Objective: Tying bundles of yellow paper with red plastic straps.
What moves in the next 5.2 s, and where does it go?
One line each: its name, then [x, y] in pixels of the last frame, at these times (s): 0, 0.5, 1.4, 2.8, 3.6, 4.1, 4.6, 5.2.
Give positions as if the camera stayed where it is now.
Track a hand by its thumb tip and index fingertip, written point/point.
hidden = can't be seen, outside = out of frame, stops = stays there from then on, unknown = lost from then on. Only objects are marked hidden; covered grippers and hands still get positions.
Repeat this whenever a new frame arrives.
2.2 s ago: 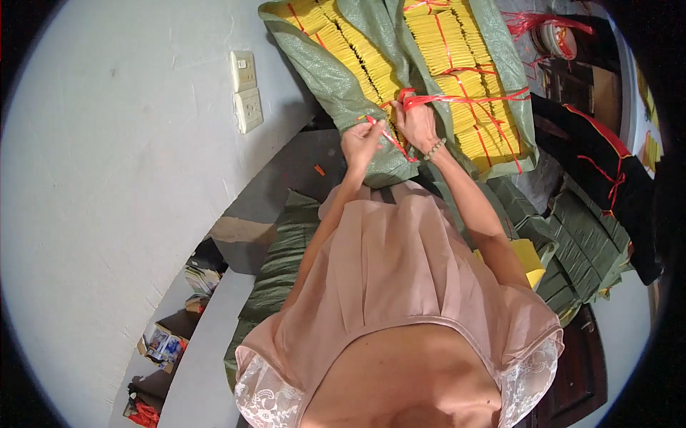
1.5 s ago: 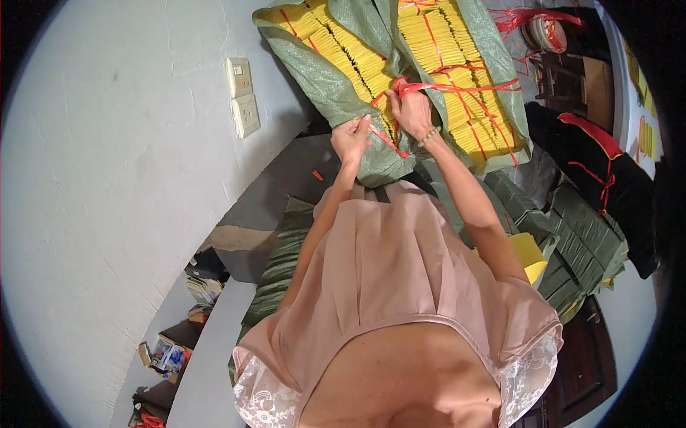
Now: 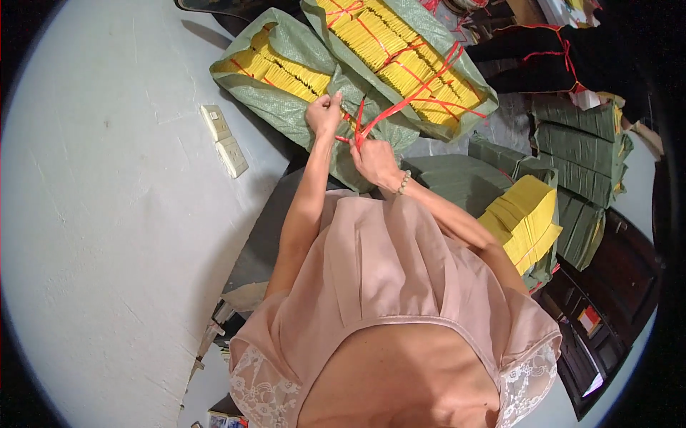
red plastic strap: [375, 122] [367, 128] [361, 122] [343, 98] [359, 120] stops
left hand: [340, 95]/[337, 107] [330, 106]/[324, 102] [331, 108]/[326, 107] [326, 98]/[326, 96] [347, 141]/[350, 142] [345, 135]/[347, 137] [344, 138]/[342, 136] [346, 139]/[346, 131]
right hand: [350, 148]/[361, 152] [345, 154]/[356, 155] [336, 149]/[344, 148] [313, 107]/[313, 97] [365, 147]/[363, 141] [360, 142]/[359, 137] stops

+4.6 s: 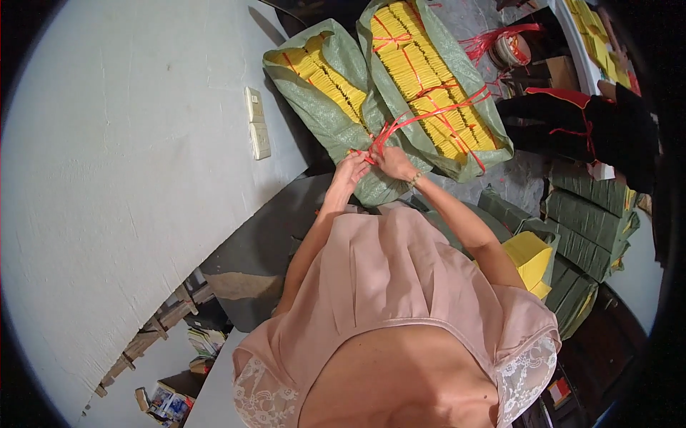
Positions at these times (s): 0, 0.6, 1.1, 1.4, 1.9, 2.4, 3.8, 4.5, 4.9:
red plastic strap: [382, 138] [381, 137] [381, 137] [382, 132] [379, 132] [381, 132] [378, 156] stops
green woven sack of yellow paper: [332, 105] [332, 104] [330, 102] [329, 99] [339, 109] [318, 93] [334, 102] [334, 102] [333, 95]
left hand: [363, 153]/[362, 152] [365, 155]/[367, 148] [368, 157]/[369, 151] [369, 159]/[367, 152] [361, 157]/[362, 150] [359, 154]/[362, 154] [311, 158]/[320, 169] [335, 135]/[331, 126] [360, 136]/[354, 126]
right hand: [375, 157]/[377, 156] [379, 161]/[377, 158] [375, 161]/[377, 159] [373, 160]/[375, 158] [362, 162]/[371, 161] [379, 149]/[379, 152] [430, 163]/[434, 146] [345, 166]/[358, 177] [337, 168]/[355, 180]

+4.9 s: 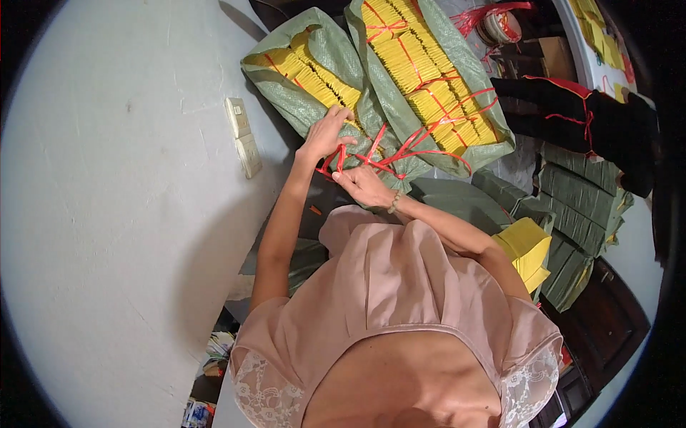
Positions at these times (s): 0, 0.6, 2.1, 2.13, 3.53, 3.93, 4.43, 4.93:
red plastic strap: [375, 164] [374, 165] [195, 101] [180, 111] [332, 64] [355, 62] [377, 71] [365, 71]
left hand: [356, 137]/[348, 126] [359, 127]/[353, 126] [204, 228]/[224, 222] [167, 245]/[190, 235] [339, 70]/[344, 74] [349, 64]/[345, 63] [351, 70]/[342, 75] [341, 70]/[342, 71]
right hand: [336, 176]/[355, 186] [310, 174]/[324, 183] outside/[332, 12] outside [349, 23]/[360, 16] [358, 73]/[358, 75] [375, 73]/[371, 75] [364, 66]/[354, 68]

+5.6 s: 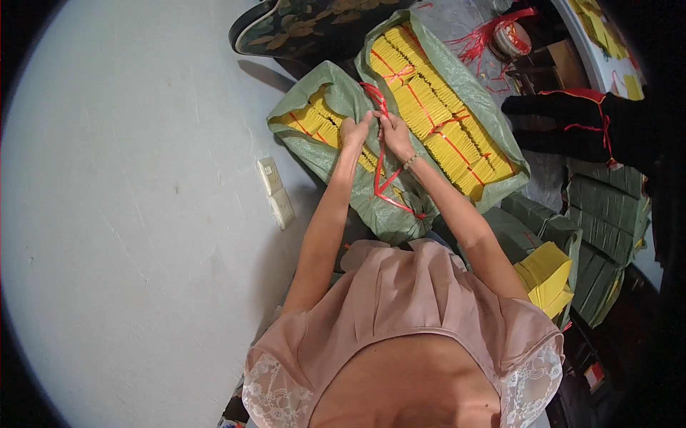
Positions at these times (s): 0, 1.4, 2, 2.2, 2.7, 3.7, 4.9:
red plastic strap: [383, 116] [387, 121] [395, 121] [388, 120] [392, 120] [388, 130] [382, 159]
left hand: [369, 115]/[367, 122] [367, 118]/[372, 119] [377, 115]/[382, 116] [370, 117]/[375, 118] [371, 118]/[377, 119] [381, 113]/[375, 115] [374, 119]/[369, 119]

